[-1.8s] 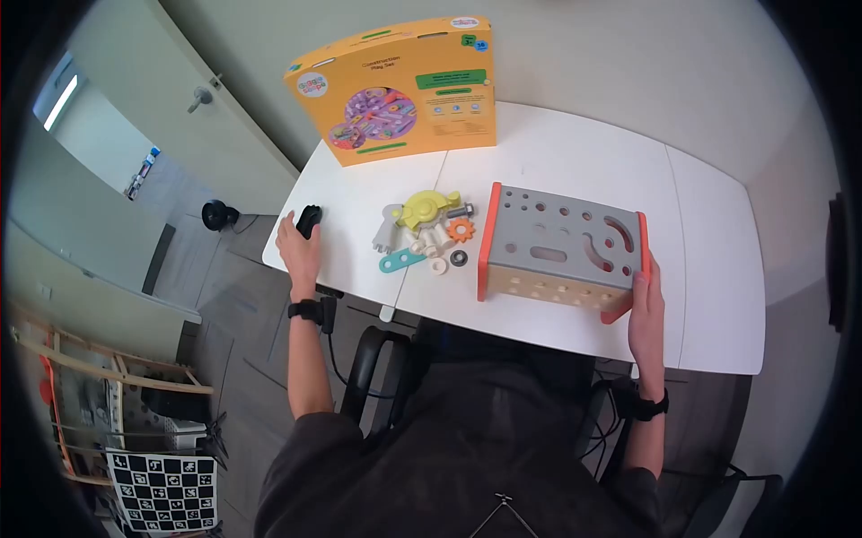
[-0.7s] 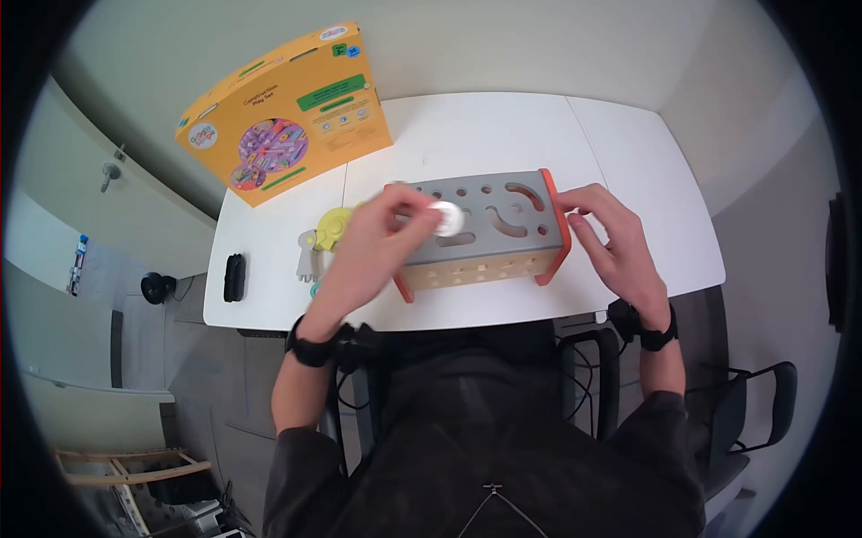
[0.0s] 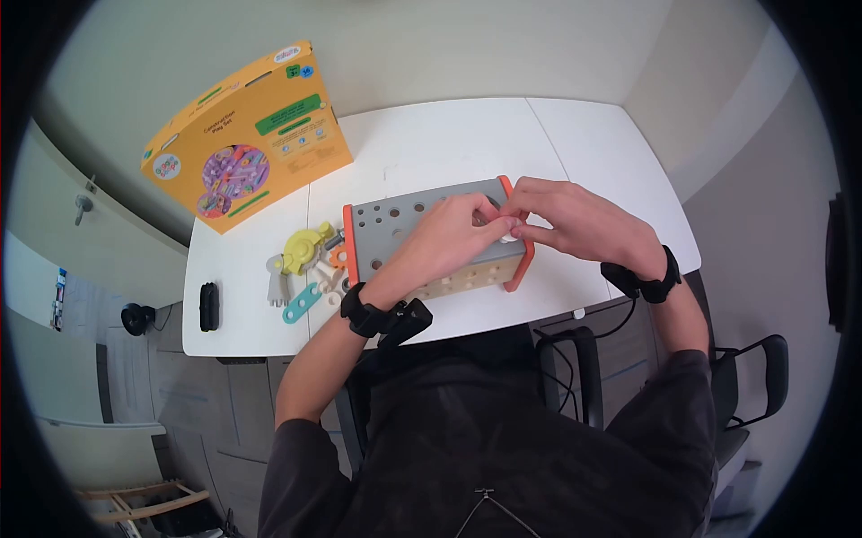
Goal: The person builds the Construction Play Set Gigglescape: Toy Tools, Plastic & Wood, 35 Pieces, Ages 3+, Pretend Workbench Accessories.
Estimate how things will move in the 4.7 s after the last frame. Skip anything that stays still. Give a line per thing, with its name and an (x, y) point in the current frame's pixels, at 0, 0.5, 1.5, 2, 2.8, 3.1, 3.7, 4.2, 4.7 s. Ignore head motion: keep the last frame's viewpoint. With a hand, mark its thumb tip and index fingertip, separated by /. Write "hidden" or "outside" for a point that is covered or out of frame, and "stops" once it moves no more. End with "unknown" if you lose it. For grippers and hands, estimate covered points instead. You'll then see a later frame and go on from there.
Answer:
left hand: (510, 222)/(494, 225) (513, 242)/(496, 230) (506, 248)/(485, 240) (503, 249)/(498, 235) (511, 244)/(497, 228) (507, 248)/(494, 232) stops
right hand: (516, 233)/(510, 219) (503, 222)/(522, 214) (516, 238)/(512, 221) (509, 242)/(513, 223) (512, 235)/(517, 218) (508, 247)/(502, 223) (510, 243)/(508, 221) (509, 244)/(509, 225) (502, 245)/(506, 227)

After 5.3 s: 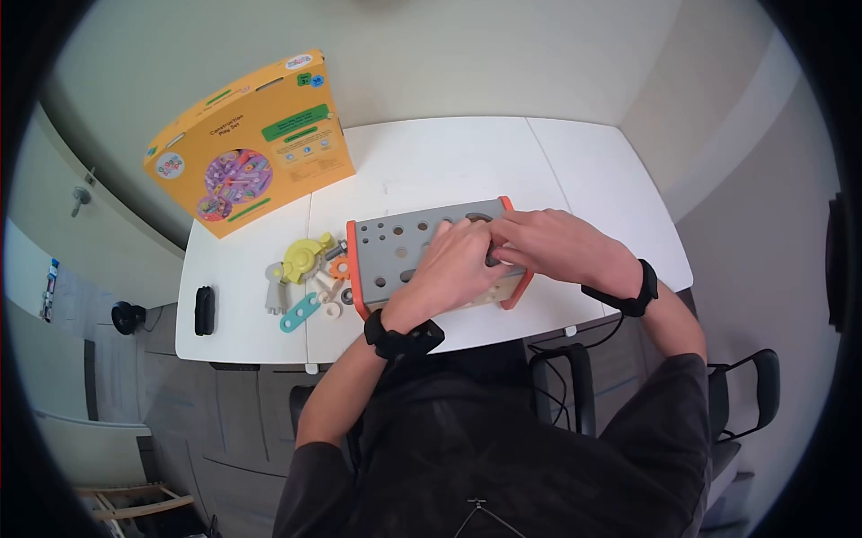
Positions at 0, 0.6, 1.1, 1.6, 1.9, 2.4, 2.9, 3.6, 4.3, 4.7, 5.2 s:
left hand: (510, 267)/(498, 248) (514, 271)/(495, 249) (513, 272)/(497, 253) (509, 270)/(498, 248) (513, 269)/(496, 244) (509, 265)/(495, 245) (510, 268)/(500, 234) (504, 267)/(500, 242) (501, 265)/(501, 235) (484, 266)/(504, 221) (487, 258)/(504, 220)
right hand: (501, 252)/(507, 243) (507, 258)/(510, 243) (508, 266)/(502, 250) (507, 258)/(504, 244) (497, 255)/(516, 244) (502, 262)/(514, 246) (510, 265)/(514, 247) (509, 266)/(509, 249) (513, 264)/(511, 248) (501, 264)/(509, 249) (499, 270)/(507, 253)

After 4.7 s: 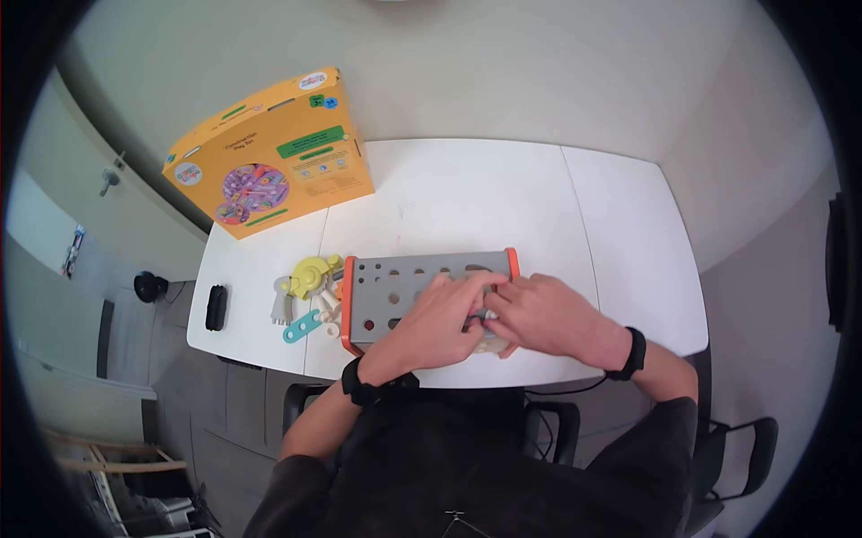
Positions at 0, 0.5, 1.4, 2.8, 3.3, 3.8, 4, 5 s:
gray toy bolt: (337, 274) (337, 274) (337, 274) (344, 255) (334, 280) (459, 385) (464, 383) (458, 350)
left hand: (473, 326)/(502, 283) (478, 319)/(503, 281) (352, 271)/(368, 259) (349, 277)/(351, 261) (330, 305)/(337, 291) (444, 397)/(456, 395) (450, 395)/(459, 392) (448, 393)/(453, 379)
right hand: (492, 324)/(505, 308) (490, 330)/(503, 312) (492, 321)/(512, 315) (493, 316)/(513, 320) (488, 312)/(504, 320) (471, 388)/(463, 371) (472, 392)/(470, 378) (464, 358)/(481, 323)

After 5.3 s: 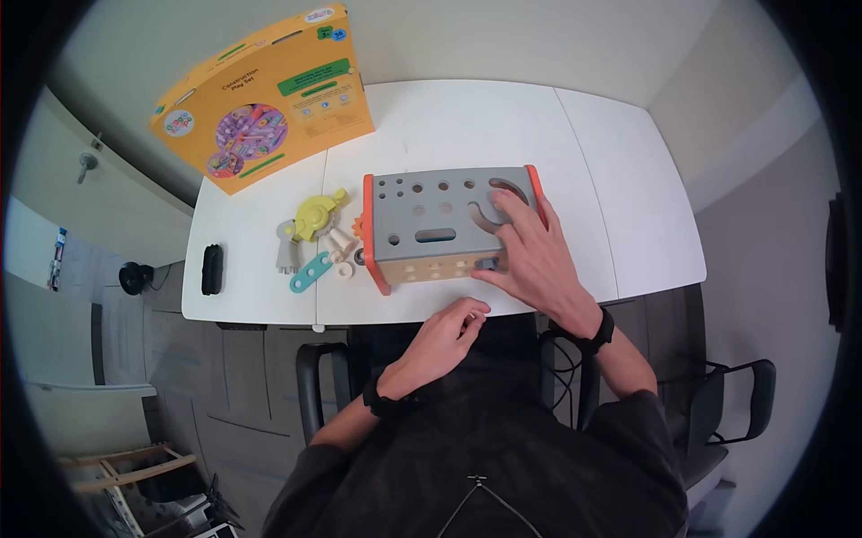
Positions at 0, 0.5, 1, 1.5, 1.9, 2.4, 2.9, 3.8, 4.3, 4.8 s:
wooden toy toolbox with gray panel and orange ends: (455, 225) (488, 242) (462, 290) (461, 301) (464, 301) (458, 293) (450, 291) stops
white toy bolt: hidden hidden (502, 347) (483, 348) stops
gray toy bolt: (488, 265) (556, 280) (503, 316) (488, 321) (490, 318) stops
dark gray toy nut: (360, 256) (360, 256) (360, 256) (360, 256) (360, 256) (368, 253) (447, 294) (478, 308) stops
left hand: (479, 320)/(484, 311) (438, 301)/(418, 251) (430, 323)/(426, 283) (424, 327)/(409, 281) (382, 282)/(378, 271) (366, 261)/(362, 255) (440, 306)/(440, 296) (474, 317)/(472, 303) (477, 321)/(467, 304) (475, 322)/(463, 311)
right hand: (480, 273)/(505, 236) (555, 271)/(539, 261) (530, 297)/(495, 310) (495, 336)/(501, 311) (497, 332)/(501, 311) (496, 323)/(501, 310) stops

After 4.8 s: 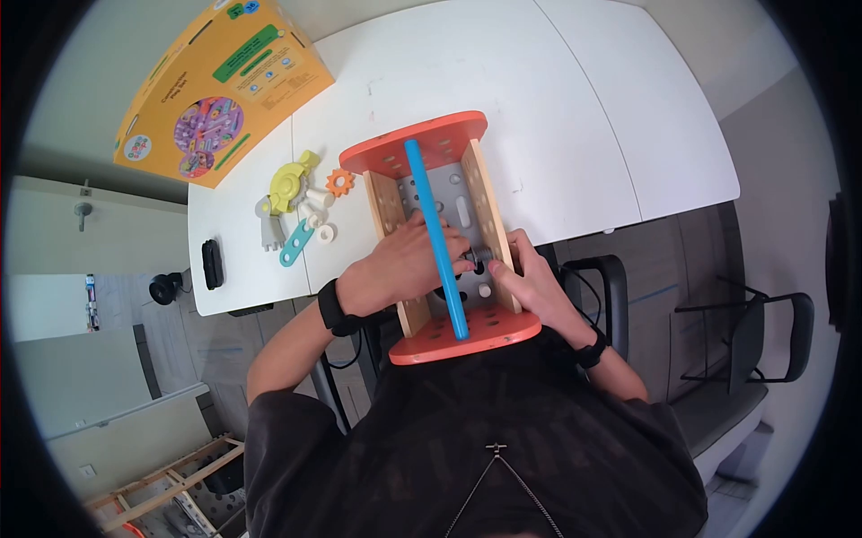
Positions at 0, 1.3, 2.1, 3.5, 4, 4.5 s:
right hand: (489, 264)/(496, 249) (489, 264)/(496, 246) (490, 266)/(493, 229) stops

